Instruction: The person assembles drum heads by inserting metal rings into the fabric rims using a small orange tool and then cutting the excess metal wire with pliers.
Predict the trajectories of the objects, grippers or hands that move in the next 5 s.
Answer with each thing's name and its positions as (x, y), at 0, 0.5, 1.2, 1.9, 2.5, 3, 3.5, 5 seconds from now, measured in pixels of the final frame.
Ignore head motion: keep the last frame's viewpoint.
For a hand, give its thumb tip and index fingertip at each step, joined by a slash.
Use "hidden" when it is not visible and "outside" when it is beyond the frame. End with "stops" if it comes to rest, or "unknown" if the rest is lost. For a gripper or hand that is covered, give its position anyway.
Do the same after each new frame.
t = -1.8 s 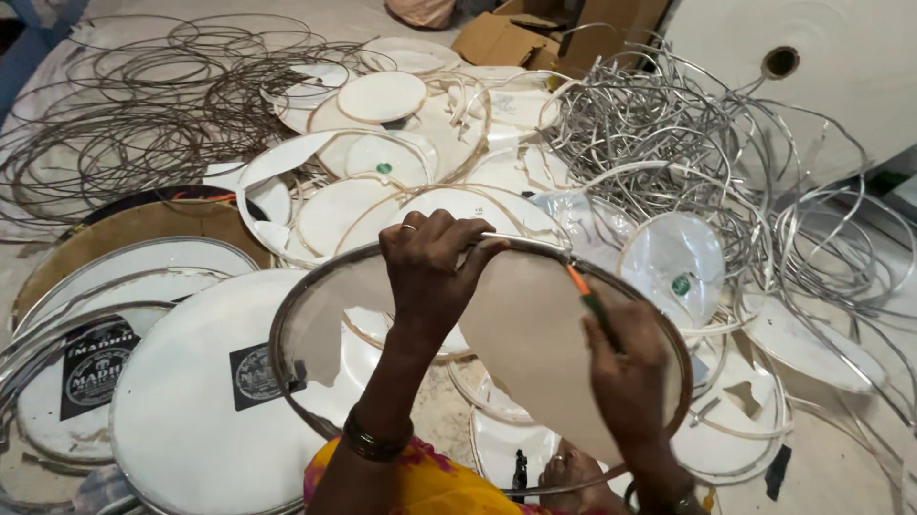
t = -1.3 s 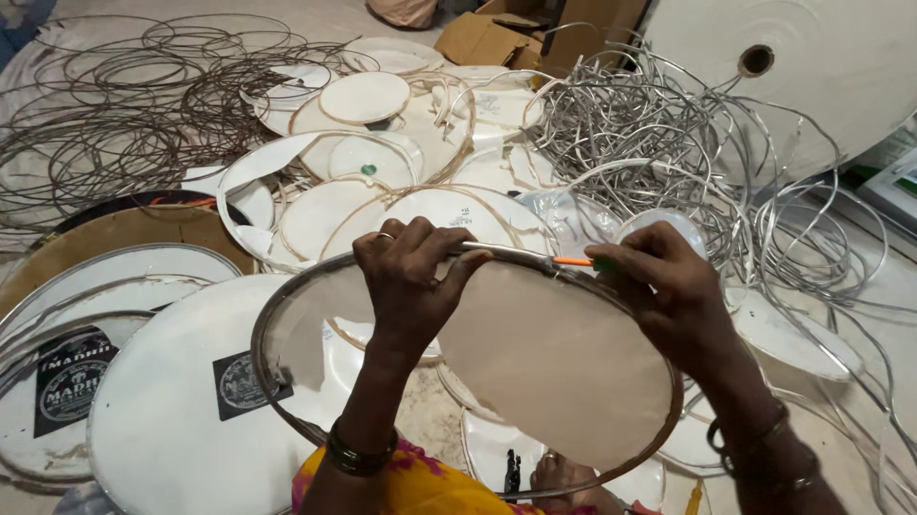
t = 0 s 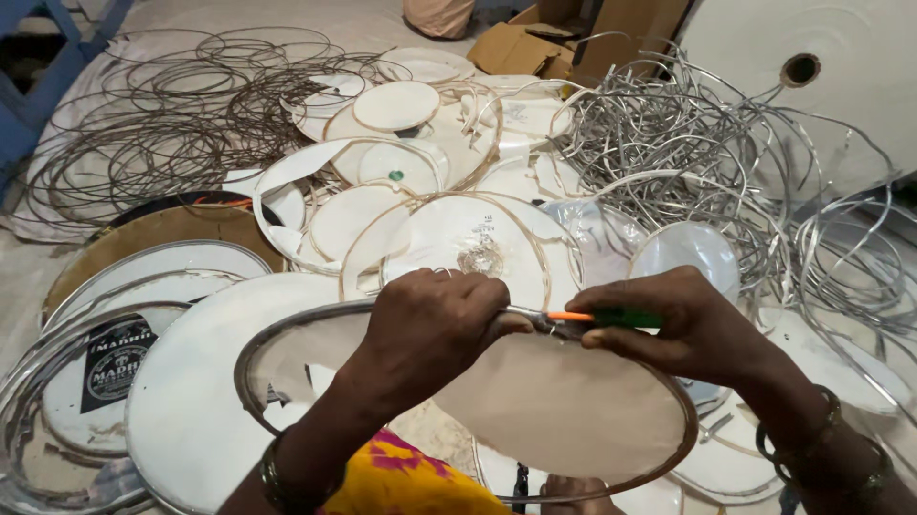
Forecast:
torn translucent drum head with metal rim: (467, 398) (481, 405) (484, 403) (467, 387) (420, 219) (461, 230) (462, 252) (539, 285)
small orange and green screwdriver: (599, 318) (589, 317) (574, 312) (560, 276) (774, 372) (782, 430) (792, 495) (792, 495)
left hand: (522, 324)/(480, 318) (525, 324)/(475, 324) (507, 325)/(470, 321) (500, 296)/(467, 283) (307, 217)/(308, 230) (462, 303)/(448, 290) (527, 356)/(499, 326) (523, 270)/(485, 239)
right hand: (593, 344)/(578, 308) (592, 342)/(567, 315) (581, 326)/(545, 313) (577, 300)/(552, 271) (766, 380)/(778, 372) (719, 459)/(745, 450) (533, 385)/(538, 344) outside

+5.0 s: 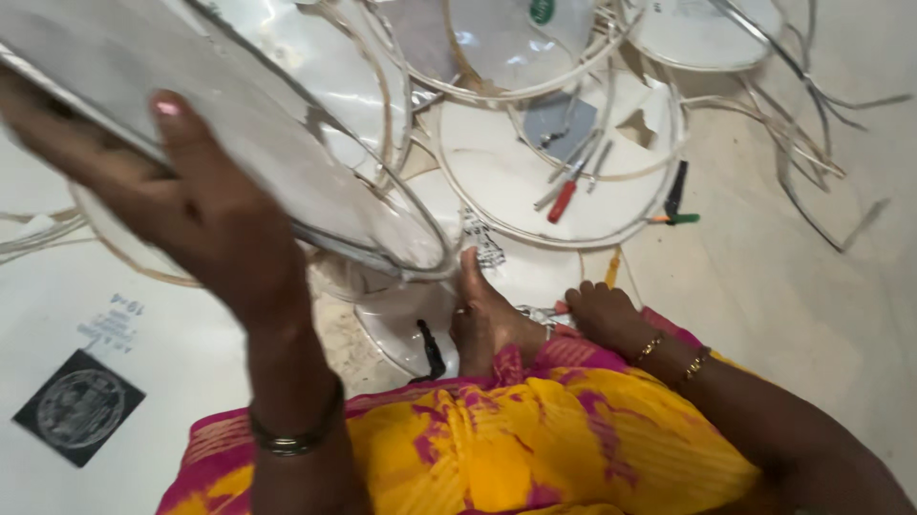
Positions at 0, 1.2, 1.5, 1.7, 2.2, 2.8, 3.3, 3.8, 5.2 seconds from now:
torn translucent drum head with metal rim: (236, 129) (225, 95) (225, 139) (228, 155) (230, 175) (240, 168) (284, 130) (275, 64) (257, 18)
red-handled pliers: (559, 318) (524, 352) (490, 380) (482, 384) (477, 389) (463, 383) (449, 384) (437, 366) (437, 324)
left hand: (177, 118)/(13, 97) (252, 138)/(95, 81) (248, 189)/(104, 132) (255, 211)/(116, 156) (253, 219)/(117, 169) (269, 224)/(151, 171) (308, 181)/(208, 141) (284, 87)/(172, 20) (307, 85)/(228, 41)
right hand: (568, 319)/(576, 302) (553, 368)/(494, 348) (529, 399)/(464, 349) (518, 395)/(462, 394) (514, 399)/(460, 402) (497, 396)/(444, 406) (461, 409)/(417, 402) (443, 388)/(438, 247) (423, 310)/(403, 320)

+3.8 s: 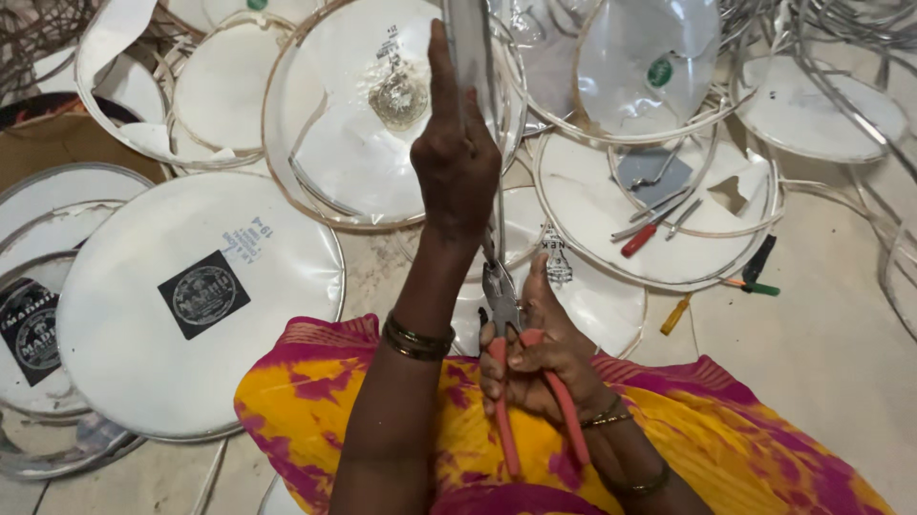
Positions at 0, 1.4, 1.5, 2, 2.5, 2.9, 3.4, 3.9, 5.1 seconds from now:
torn translucent drum head with metal rim: (473, 79) (466, 49) (475, 36) (465, 47) (426, 41) (390, 36) (385, 42) (397, 41) (371, 42)
red-handled pliers: (513, 340) (520, 308) (526, 303) (505, 356) (476, 348) (483, 307) (481, 283) (476, 276) (467, 298)
long metal rim strip: hidden hidden hidden (488, 298) (431, 308) (433, 282) (420, 290) (450, 277) (472, 333)
left hand: (469, 97)/(429, 37) (480, 101)/(442, 60) (486, 57)/(455, 10) outside (399, 70)/(370, 17) (355, 51)/(319, 5) (343, 58)/(303, 16) (393, 64)/(320, 19) (320, 73)/(320, 57)
right hand: (512, 361)/(535, 252) (509, 297)/(490, 302) (518, 304)/(498, 304) (491, 372)/(461, 344) (458, 381)/(454, 365) (490, 347)/(469, 333) (483, 310)/(444, 271) (462, 284)/(437, 265) (454, 325)/(420, 282)

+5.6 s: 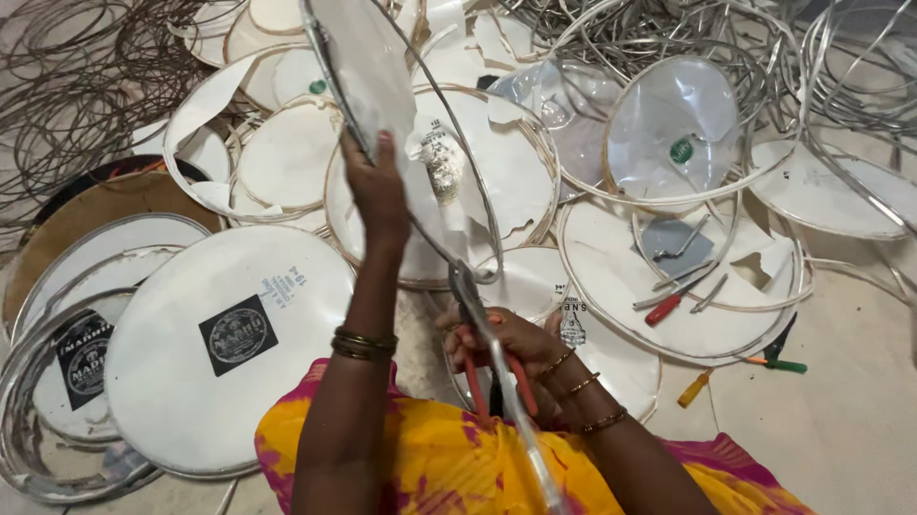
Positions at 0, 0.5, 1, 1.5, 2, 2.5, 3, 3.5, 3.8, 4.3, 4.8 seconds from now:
torn translucent drum head with metal rim: (401, 129) (471, 86) (446, 98) (447, 100) (495, 79) (486, 97) (468, 107) (409, 151) (359, 238) (325, 329) (328, 332)
red-handled pliers: (481, 336) (535, 318) (551, 344) (534, 310) (580, 326) (694, 311) (732, 289) (769, 210) (785, 196) (715, 222) (671, 292)
long metal rim strip: (509, 386) (638, 333) (634, 360) (704, 312) (688, 332) (839, 308) (915, 264) (889, 46) (843, 27) (817, 54) (834, 54)
left hand: (385, 135)/(364, 121) (498, 101)/(463, 60) (468, 117)/(419, 88) (496, 115)/(446, 84) (545, 56)/(517, 20) (612, 105)/(594, 65) (613, 185)/(580, 148) (570, 156)/(497, 121) (518, 225)/(425, 196) (494, 286)/(408, 267) (502, 290)/(417, 268)
right hand: (467, 333)/(443, 325) (531, 306)/(512, 311) (565, 340)/(510, 332) (542, 293)/(505, 298) (584, 320)/(559, 325) (683, 306)/(674, 299) (694, 283)/(748, 251) (716, 235)/(781, 156) (741, 233)/(738, 155) (714, 277)/(665, 180) (702, 333)/(637, 253)

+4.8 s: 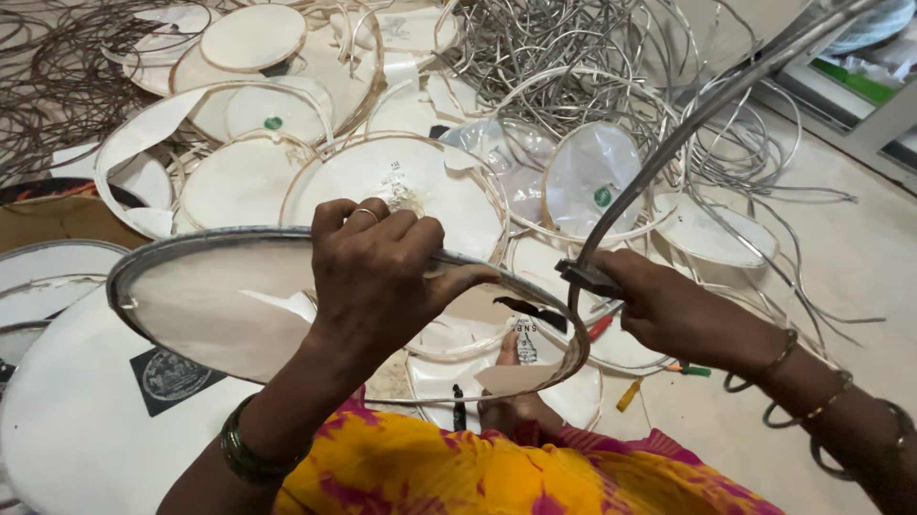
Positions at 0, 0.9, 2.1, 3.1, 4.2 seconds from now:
torn translucent drum head with metal rim: (348, 315) (261, 336) (271, 297) (251, 286) (304, 304)
red-handled pliers: (609, 288) hidden (584, 331) hidden (636, 270)
long metal rim strip: (695, 122) hidden (690, 269) (586, 402) (684, 235)
left hand: (494, 276)/(427, 259) (476, 406)/(439, 387) (373, 278)/(316, 274) (434, 350)/(411, 344) (249, 260)/(194, 262)
right hand: (633, 316)/(582, 259) (699, 404)/(690, 379) (588, 362)/(553, 317) (628, 389)/(629, 375) (622, 290)/(601, 263)

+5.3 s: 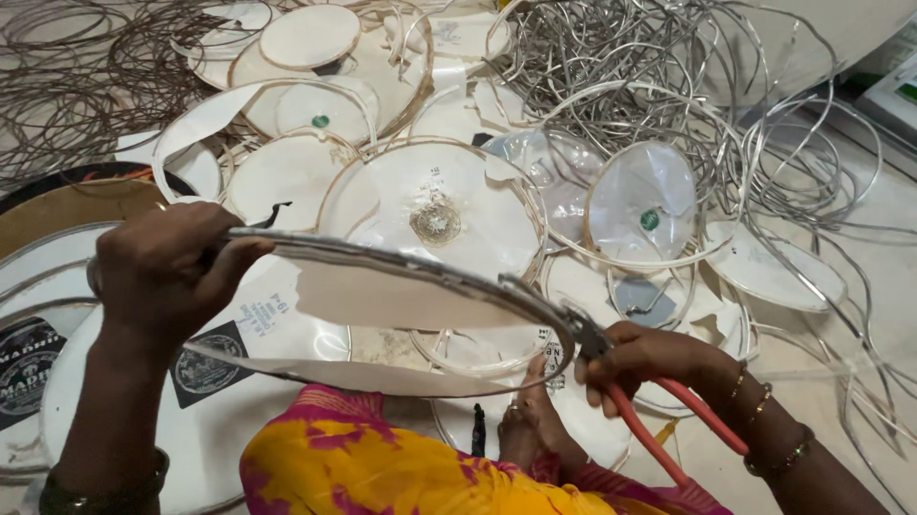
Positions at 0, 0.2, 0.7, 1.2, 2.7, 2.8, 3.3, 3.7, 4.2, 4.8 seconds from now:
torn translucent drum head with metal rim: (337, 312) (323, 318) (340, 340) (329, 310) (387, 333) (390, 338) (331, 336) (240, 269) (273, 214) (292, 230)
red-handled pliers: (619, 369) (613, 336) (624, 300) (658, 343) (644, 419) stops
long metal rim strip: (616, 351) (728, 360) (712, 251) (766, 254) (599, 191) (580, 188) hidden hidden hidden hidden
left hand: (276, 236)/(231, 244) (317, 241)/(258, 264) (396, 259)/(339, 285) (365, 202)/(309, 233) (432, 282)/(371, 286) (431, 301)/(373, 297) (237, 284)/(199, 297) (62, 264)/(79, 294) outside/(37, 326) (71, 304)/(108, 328)
right hand: (594, 366)/(586, 378) (590, 321)/(592, 330) (608, 290)/(603, 285) (650, 344)/(635, 332) (541, 72)/(531, 73) (523, 82)/(517, 82) (706, 62)/(704, 63) (800, 123)/(810, 114) (556, 272)/(523, 268) (576, 256)/(539, 239)

